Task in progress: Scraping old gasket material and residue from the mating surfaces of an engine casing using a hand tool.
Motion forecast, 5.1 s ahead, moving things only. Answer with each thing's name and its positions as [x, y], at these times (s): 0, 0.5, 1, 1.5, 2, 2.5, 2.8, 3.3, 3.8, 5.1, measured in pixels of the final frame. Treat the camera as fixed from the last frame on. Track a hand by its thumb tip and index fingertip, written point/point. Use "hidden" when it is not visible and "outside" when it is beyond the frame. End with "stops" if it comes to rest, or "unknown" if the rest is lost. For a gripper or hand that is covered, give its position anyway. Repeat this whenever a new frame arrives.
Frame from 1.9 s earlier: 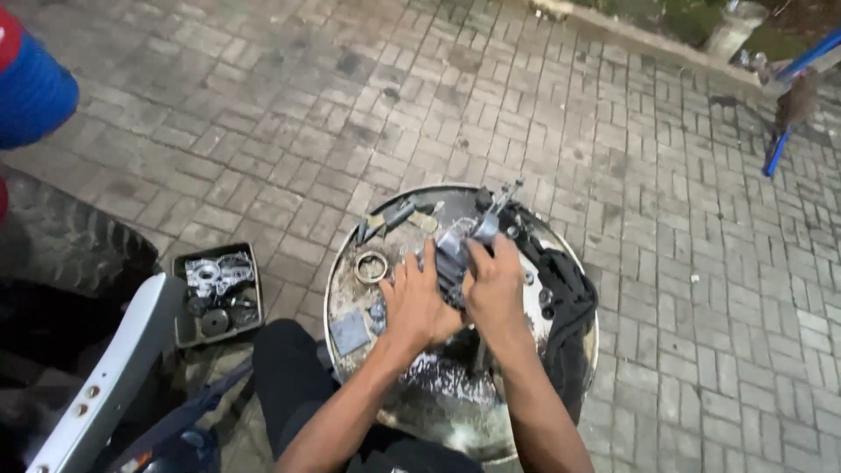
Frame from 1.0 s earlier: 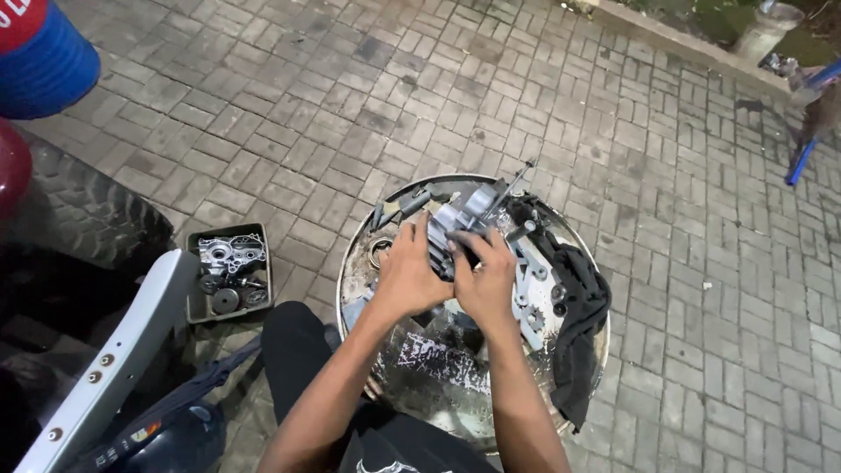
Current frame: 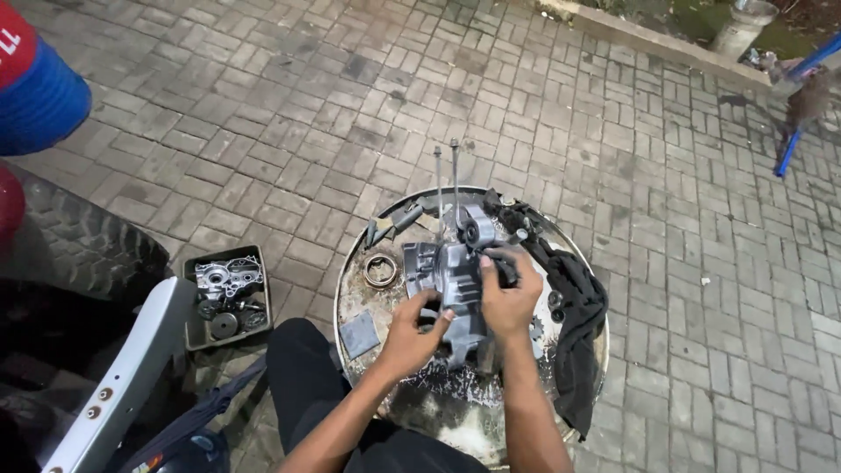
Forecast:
grey metal engine casing with two long studs: [456, 282] [432, 271] [419, 267] [429, 279] stops
small dark scraping tool: [502, 268] [469, 244] [465, 247] [475, 223] [479, 303] [436, 340] [443, 331] [447, 334] [437, 362] [448, 351]
left hand: [449, 308]/[445, 299] [469, 331]/[458, 308] [334, 227]/[318, 219] [398, 235]/[404, 228] [409, 236]/[412, 234] [422, 249]/[417, 233] [421, 257]/[409, 239] [429, 243]/[419, 229] [429, 242]/[419, 233] [428, 247]/[414, 238]
right hand: [487, 254]/[488, 253] [454, 247]/[453, 249] [451, 246]/[452, 253] [465, 227]/[462, 231] [464, 297]/[463, 292] [431, 348]/[431, 336] [444, 342]/[444, 336] [444, 342]/[442, 331] [435, 364]/[428, 356] [440, 351]/[440, 344]

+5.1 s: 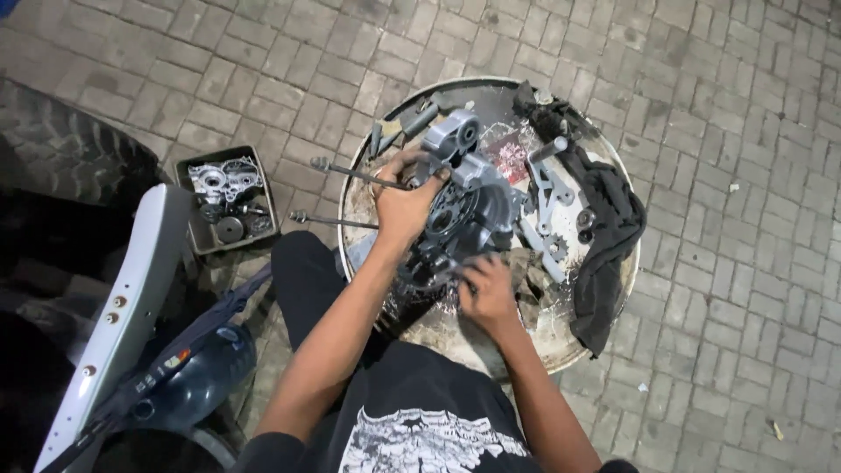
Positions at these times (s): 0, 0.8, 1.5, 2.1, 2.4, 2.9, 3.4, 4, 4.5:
small dark scraping tool: [464, 279] [459, 284] [467, 289] [472, 302] [462, 311] [462, 317] [464, 283] [453, 294] [453, 292]
left hand: [448, 167]/[432, 155] [447, 166]/[430, 154] [449, 168]/[430, 158] [447, 173]/[426, 164] [445, 171]/[425, 162] [442, 172]/[423, 163] [430, 170]/[413, 162] [443, 176]/[423, 165] [444, 174]/[423, 168]
right hand: [456, 278]/[456, 271] [448, 285]/[449, 278] [444, 289]/[449, 282] [468, 309]/[449, 273] [457, 322]/[439, 287] [458, 326]/[434, 286] [447, 286]/[449, 269] [437, 289]/[431, 287] [438, 290]/[432, 285]

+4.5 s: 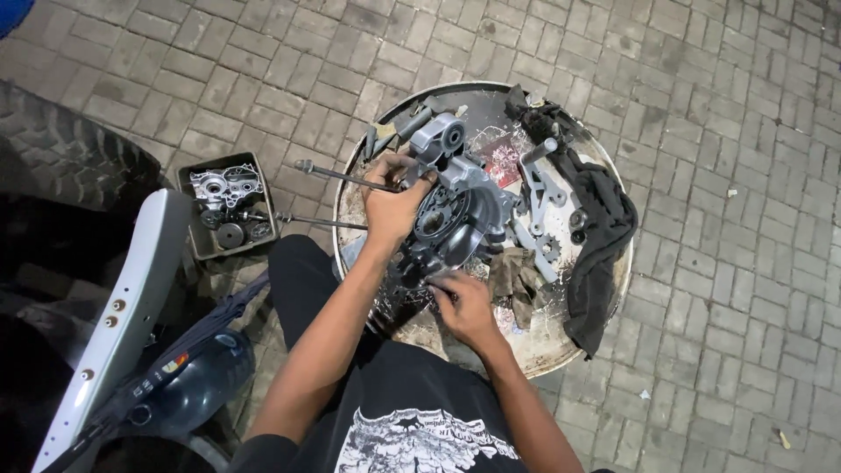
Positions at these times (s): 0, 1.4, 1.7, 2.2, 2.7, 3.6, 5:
small dark scraping tool: [445, 292] [451, 270] [444, 263] [442, 270] stops
right hand: [431, 290]/[425, 285] [438, 262]/[437, 257] [432, 259]/[430, 257] [432, 269]/[427, 257] [433, 269]/[428, 262] [444, 273]/[429, 270] [442, 288]/[435, 272]

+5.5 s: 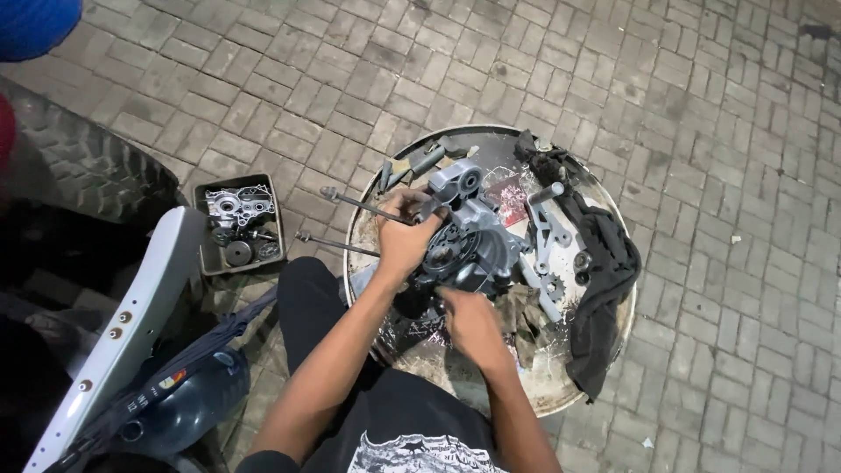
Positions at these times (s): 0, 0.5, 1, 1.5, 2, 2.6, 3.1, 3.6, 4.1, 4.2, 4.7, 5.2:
small dark scraping tool: [443, 301] [436, 302] [481, 312] [468, 269] [451, 269] [449, 274] [443, 273] [447, 276] [448, 274] [453, 277] [448, 279] [455, 267]
left hand: [446, 215]/[428, 206] [443, 213]/[426, 204] [440, 208]/[419, 200] [430, 205]/[413, 201] [430, 206]/[409, 204] [441, 212]/[420, 209] [443, 210]/[423, 204] [441, 212]/[421, 207] [443, 211]/[423, 204] stops
right hand: [445, 312]/[435, 311] [439, 313]/[428, 305] [478, 323]/[466, 316] [461, 274]/[453, 261] [440, 267]/[437, 264] [438, 275]/[438, 269] [441, 281]/[435, 266] [434, 291]/[437, 269] [438, 275]/[436, 267] [441, 280]/[438, 270] [441, 277]/[439, 268] [439, 267]/[437, 276]

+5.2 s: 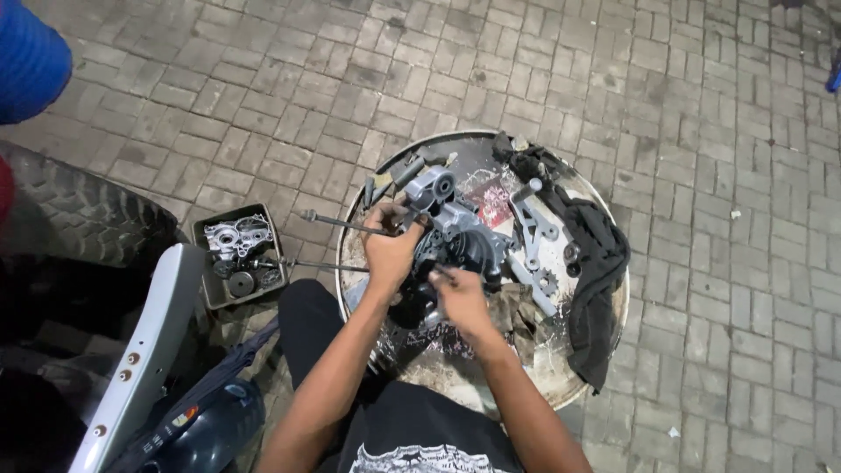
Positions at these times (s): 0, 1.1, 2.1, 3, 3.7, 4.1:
right hand: [426, 276]/[426, 285] [422, 286]/[422, 274] [429, 265]/[432, 265] [427, 272]/[422, 265] [435, 266]/[427, 258] [429, 272]/[420, 270]

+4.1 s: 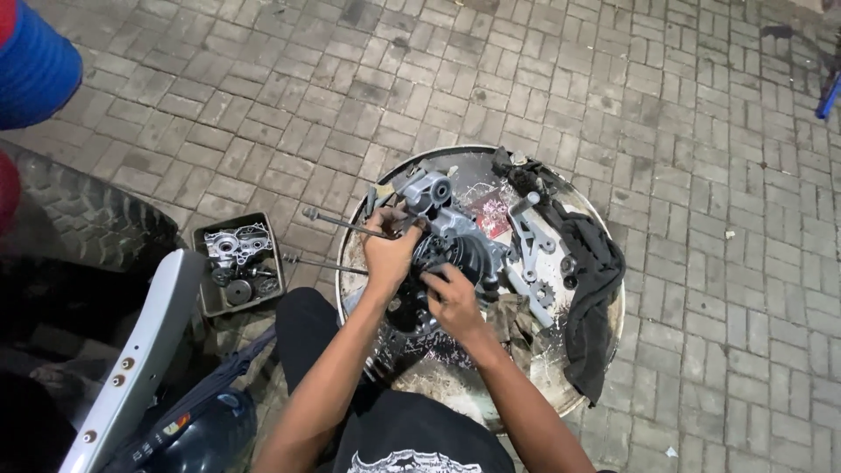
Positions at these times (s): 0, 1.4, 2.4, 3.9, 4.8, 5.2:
small dark scraping tool: [432, 282] [445, 281] [465, 281] [449, 270] [426, 267] [446, 271]
left hand: [425, 227]/[406, 221] [416, 226]/[398, 223] [418, 225]/[405, 225] [408, 228]/[388, 234] [405, 224]/[389, 229] [400, 216]/[397, 214]
right hand: [428, 282]/[420, 279] [441, 278]/[434, 274] [449, 279]/[449, 278] [434, 270]/[435, 268] [411, 263]/[414, 260] [433, 268]/[435, 258]

